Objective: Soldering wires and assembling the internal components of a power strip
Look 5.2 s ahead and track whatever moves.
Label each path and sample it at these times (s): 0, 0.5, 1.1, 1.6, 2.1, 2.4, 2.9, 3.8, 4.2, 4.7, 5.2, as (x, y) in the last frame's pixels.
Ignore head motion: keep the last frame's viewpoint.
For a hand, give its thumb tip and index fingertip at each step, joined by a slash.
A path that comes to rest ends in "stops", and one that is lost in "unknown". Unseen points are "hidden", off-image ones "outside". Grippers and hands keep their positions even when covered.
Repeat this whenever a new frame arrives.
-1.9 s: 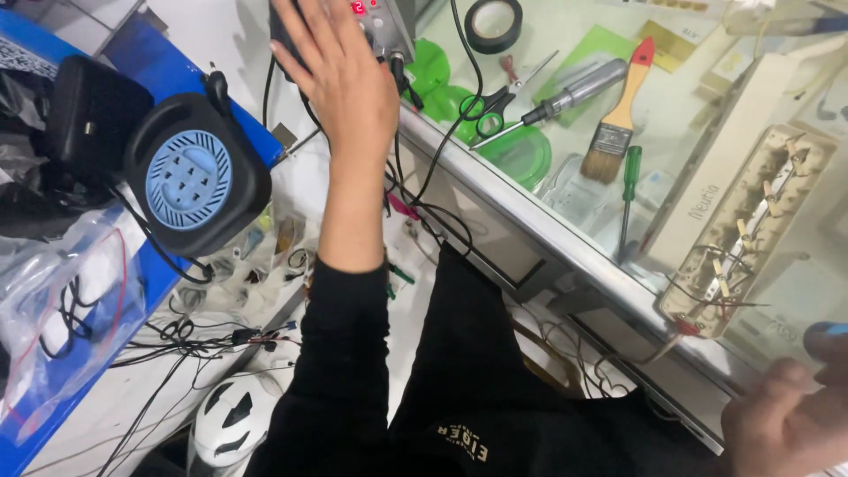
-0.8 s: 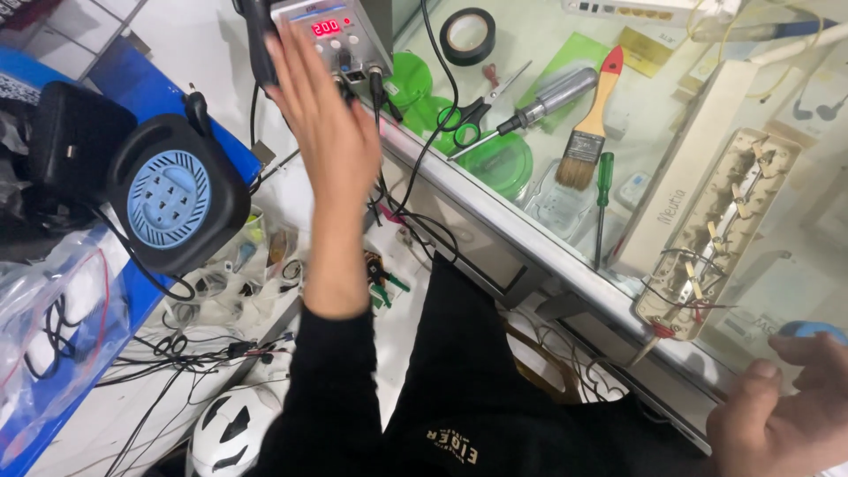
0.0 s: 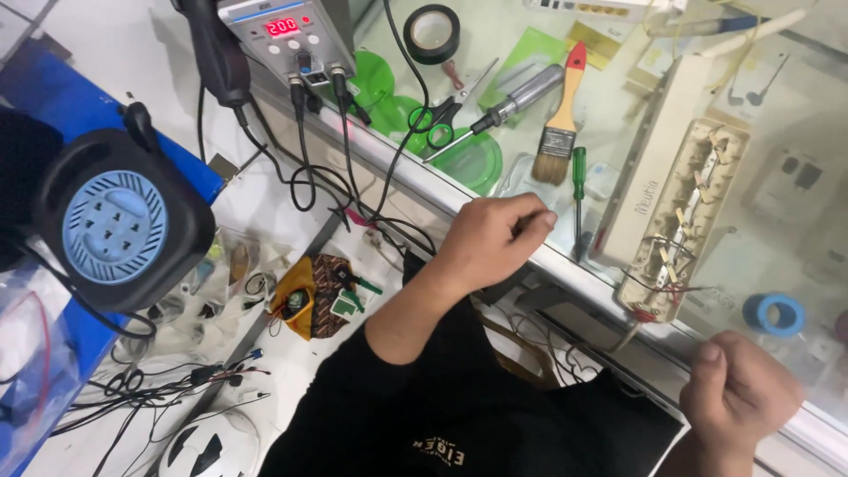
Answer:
black soldering iron: hidden hidden outside (502, 149) (537, 212) (533, 210) (528, 197) (537, 204) (543, 204) (543, 208) (537, 201)
left hand: (551, 222)/(549, 228) outside outside (448, 159)/(487, 138) (505, 194)/(529, 196) (508, 203)/(523, 198) (502, 200)/(511, 190) (525, 204)/(524, 196) (532, 204)/(531, 195) (529, 207)/(527, 199) (522, 200)/(525, 193)
right hand: (718, 346)/(700, 376) (714, 330)/(707, 370) (723, 330)/(709, 369) (745, 368)/(725, 399) outside (747, 318)/(772, 284) outside outside outside outside outside

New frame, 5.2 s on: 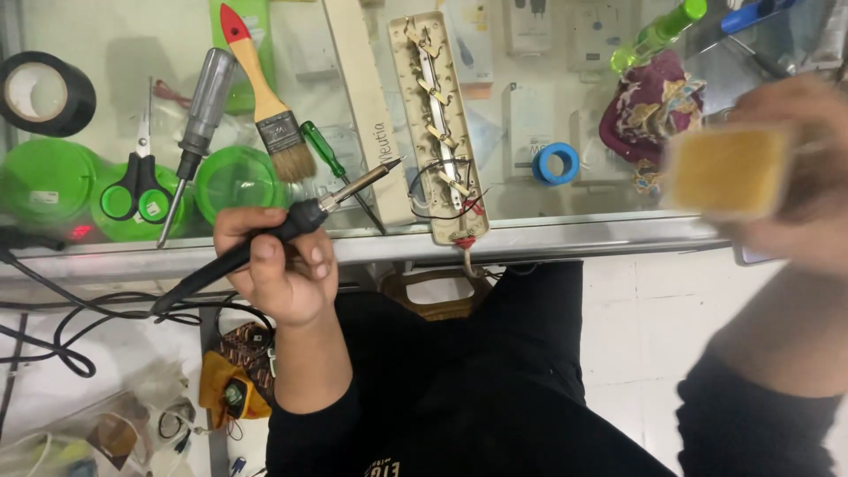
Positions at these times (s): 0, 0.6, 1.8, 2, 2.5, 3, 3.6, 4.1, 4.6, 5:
black soldering iron: (288, 225) (289, 232) (403, 292) (393, 301) (401, 298) (397, 297) (280, 301) (397, 258) (443, 229) (483, 230)
small tub of yellow flux: (726, 172) (479, 220) (541, 191) (531, 194) (520, 203) (519, 205) (504, 185) (523, 162) (517, 183) (525, 198)
thin flat metal tweezers: hidden hidden hidden hidden (567, 183) (566, 185) (537, 174) (561, 152) (553, 179) (560, 179)
left hand: (265, 241)/(272, 223) (268, 242)/(278, 226) (424, 282)/(425, 262) (418, 290)/(419, 269) (430, 286)/(430, 263) (425, 282)/(427, 257) (268, 320)/(270, 286) (416, 279)/(424, 266) (468, 228)/(469, 228) (495, 229)/(503, 234)
right hand: (719, 207)/(724, 124) (518, 242)/(463, 185) (546, 220)/(542, 155) (534, 222)/(527, 158) (525, 231)/(514, 167) (527, 229)/(513, 168) (524, 209)/(500, 135) (527, 194)/(529, 128) (512, 217)/(522, 148) (527, 233)/(531, 142)

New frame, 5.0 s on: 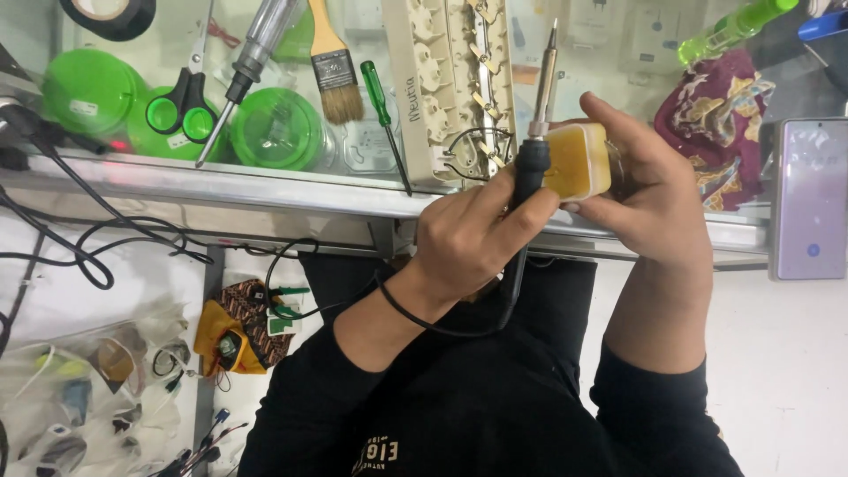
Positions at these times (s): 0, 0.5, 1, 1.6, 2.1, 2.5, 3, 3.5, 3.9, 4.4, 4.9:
black soldering iron: (527, 186) (533, 179) (517, 169) (522, 166) (515, 164) (485, 190) (485, 191) (389, 206) (318, 163) (295, 129) (304, 139)
small tub of yellow flux: (574, 162) (579, 158) (569, 159) (568, 159) (579, 156) (683, 93) (595, 62) stops
thin flat metal tweezers: (613, 148) (620, 150) (616, 151) (612, 150) (625, 119) (635, 95) (647, 66) (765, 182) (705, 171) (700, 147) (700, 147)
left hand: (539, 187)/(548, 191) (538, 176)/(552, 180) (532, 185)/(538, 177) (532, 182)/(540, 175) (524, 179)/(536, 175) (516, 194)/(510, 194) (511, 194)/(513, 192) (410, 253)/(364, 210) (317, 186)/(299, 142) (302, 143)/(283, 121) (315, 154)/(295, 116)
right hand: (568, 200)/(590, 104) (568, 204)/(588, 126) (566, 201)/(586, 125) (563, 200)/(584, 124) (572, 195)/(610, 114) (649, 134)/(745, 73) (590, 102)/(636, 36) (733, 215)/(714, 209) (682, 198)/(691, 162) (591, 178)/(596, 166) (612, 130)/(610, 133)

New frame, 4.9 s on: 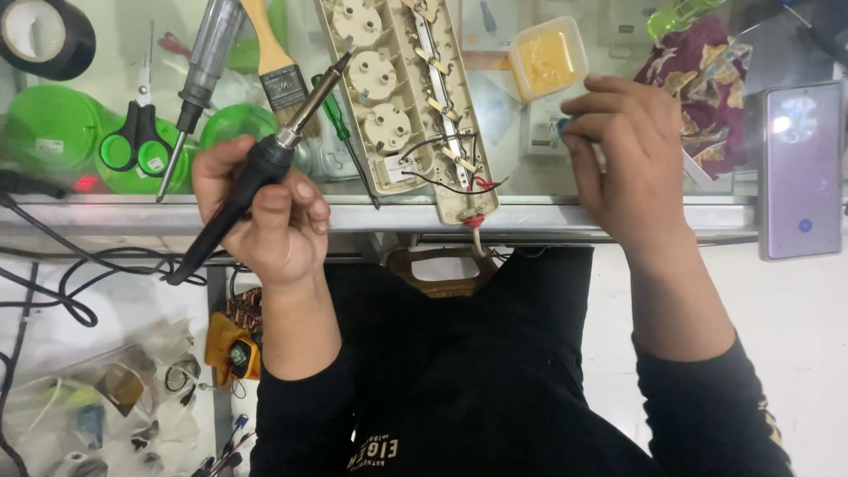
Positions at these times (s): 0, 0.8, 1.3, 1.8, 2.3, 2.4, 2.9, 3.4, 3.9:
black soldering iron: (258, 172) (288, 159) (302, 83) (326, 82) (329, 81) (331, 80) (336, 80) stops
blue spool of solder wire: (567, 127) (656, 118) hidden hidden hidden hidden hidden hidden hidden
left hand: (270, 188)/(248, 149) (286, 154)/(309, 139) (398, 85)/(399, 110) (429, 93)/(426, 117) (436, 95)/(428, 118) (438, 97)/(427, 117) (445, 98)/(433, 122) stops
right hand: (579, 128)/(577, 132) (596, 93)/(578, 103) (573, 141)/(574, 132) (559, 138)/(566, 137) (554, 144)/(561, 138) stops

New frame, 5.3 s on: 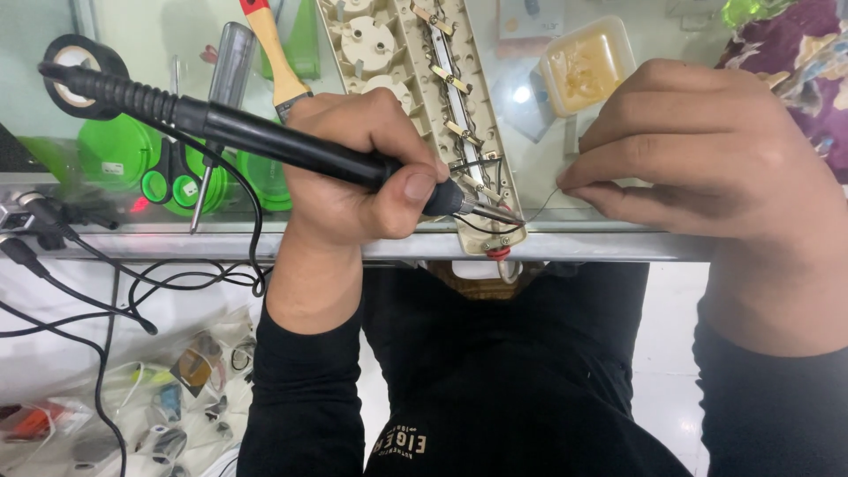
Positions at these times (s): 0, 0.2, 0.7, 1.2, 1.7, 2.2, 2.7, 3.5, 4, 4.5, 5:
right hand: (566, 186)/(569, 178) (567, 188)/(567, 179) (566, 188)/(566, 181) (570, 190)/(569, 183) (566, 186)/(568, 179) (567, 186)/(568, 180) (565, 188)/(569, 181) (560, 190)/(564, 183) (555, 193)/(556, 186) (551, 202)/(553, 192) (560, 180)/(564, 175)

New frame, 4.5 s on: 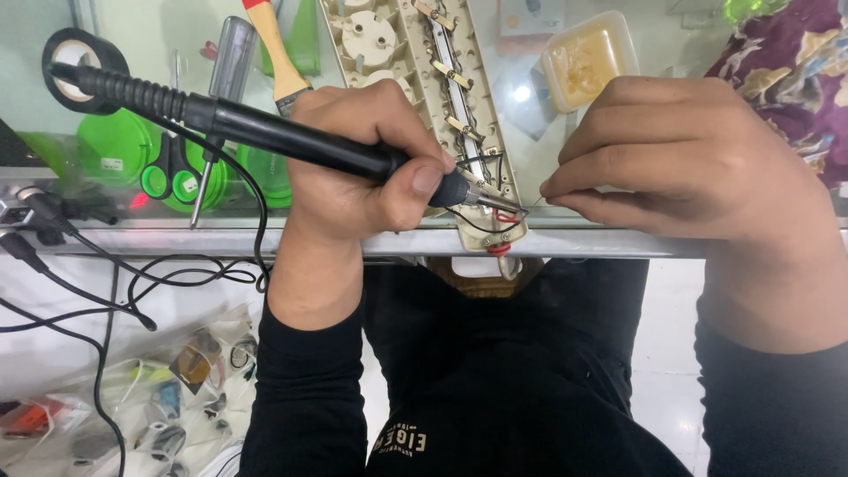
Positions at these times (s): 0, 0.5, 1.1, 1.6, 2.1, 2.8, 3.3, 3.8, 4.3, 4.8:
blue spool of solder wire: hidden hidden hidden (636, 147) (634, 148) (629, 147) (617, 181) hidden hidden hidden
right hand: (550, 196)/(552, 186) (560, 175)/(563, 170) (562, 151)/(572, 144) (564, 149)/(572, 143) (565, 150)/(573, 143) (562, 149)/(572, 141) (562, 202)/(565, 189) (559, 205)/(554, 196) stops

